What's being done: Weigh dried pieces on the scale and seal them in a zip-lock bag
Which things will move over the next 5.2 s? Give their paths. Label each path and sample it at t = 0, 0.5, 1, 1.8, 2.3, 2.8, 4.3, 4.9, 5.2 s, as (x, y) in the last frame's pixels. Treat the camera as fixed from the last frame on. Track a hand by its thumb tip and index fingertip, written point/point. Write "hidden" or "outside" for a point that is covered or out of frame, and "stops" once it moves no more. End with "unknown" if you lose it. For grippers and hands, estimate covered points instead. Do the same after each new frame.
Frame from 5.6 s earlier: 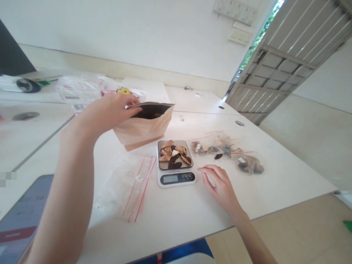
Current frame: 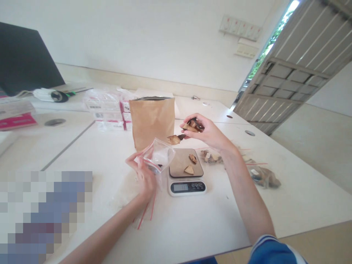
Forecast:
clear zip-lock bag with red seal: (157, 159) hidden hidden (160, 164) (166, 168) (161, 172) (183, 204) (182, 207) (180, 206)
handful of dried brown pieces: (193, 125) (172, 139) (168, 149) (161, 166) (166, 168) (161, 172) (188, 213) (187, 217) (184, 217)
curled tan and dark dried piece: (175, 139) (192, 218) (192, 218) hidden hidden hidden hidden hidden hidden
small oval brown dried piece: (193, 158) (193, 158) (193, 158) (193, 158) (201, 154) hidden hidden hidden hidden
right hand: (183, 133)/(185, 125) (162, 147)/(164, 136) (189, 241)/(177, 220) (190, 153)/(187, 144) (192, 151)/(187, 152) (191, 159)/(188, 154) (209, 181)/(202, 185) (213, 185)/(202, 192) (204, 187)/(196, 189)

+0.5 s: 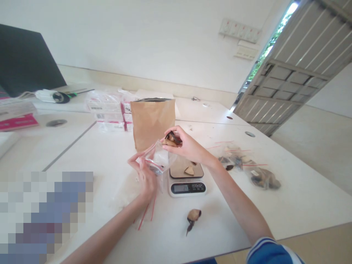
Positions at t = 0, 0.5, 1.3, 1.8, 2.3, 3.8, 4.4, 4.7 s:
clear zip-lock bag with red seal: hidden hidden (161, 164) (167, 168) (162, 172) (183, 205) (182, 207) (181, 207)
handful of dried brown pieces: (173, 139) (169, 150) (162, 167) (165, 170) (162, 172) (186, 208) (185, 210) (182, 211)
small oval brown dried piece: (194, 163) (194, 163) (194, 163) (201, 155) hidden hidden hidden hidden
right hand: (163, 148)/(164, 137) (190, 242)/(178, 220) (191, 154)/(188, 144) (192, 152)/(187, 153) (192, 160)/(188, 155) (209, 182)/(203, 186) (213, 185)/(202, 193) (204, 188)/(196, 190)

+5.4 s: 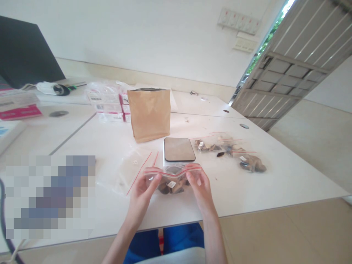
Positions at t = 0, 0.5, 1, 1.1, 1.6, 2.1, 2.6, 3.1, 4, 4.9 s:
clear zip-lock bag with red seal: (173, 183) (174, 185) (174, 187) (173, 187) (170, 189) (170, 184) (167, 180) (182, 185) (219, 146) (219, 146)
handful of dried brown pieces: (173, 186) (175, 186) (174, 189) (173, 189) (170, 190) (170, 186) (167, 182) (181, 188) (218, 150) (218, 150)
small dark dried piece: (221, 154) (221, 154) (221, 154) (221, 154) (221, 154) (221, 154) (221, 154) (221, 154) (231, 169) hidden
left hand: (160, 174)/(161, 173) (158, 174)/(162, 175) (165, 176)/(167, 175) (164, 176)/(166, 176) (165, 179)/(167, 182) (165, 172)/(165, 176) (165, 170)/(163, 173) (174, 164)/(180, 176) (200, 140)/(192, 129) (144, 91)/(144, 92)
right hand: (186, 170)/(185, 169) (188, 174)/(186, 174) (181, 179)/(179, 178) (182, 179)/(179, 178) (177, 180)/(174, 178) (174, 172)/(173, 174) (168, 172)/(168, 171) (194, 170)/(183, 173) (231, 170)/(225, 167) (202, 146)/(193, 145)

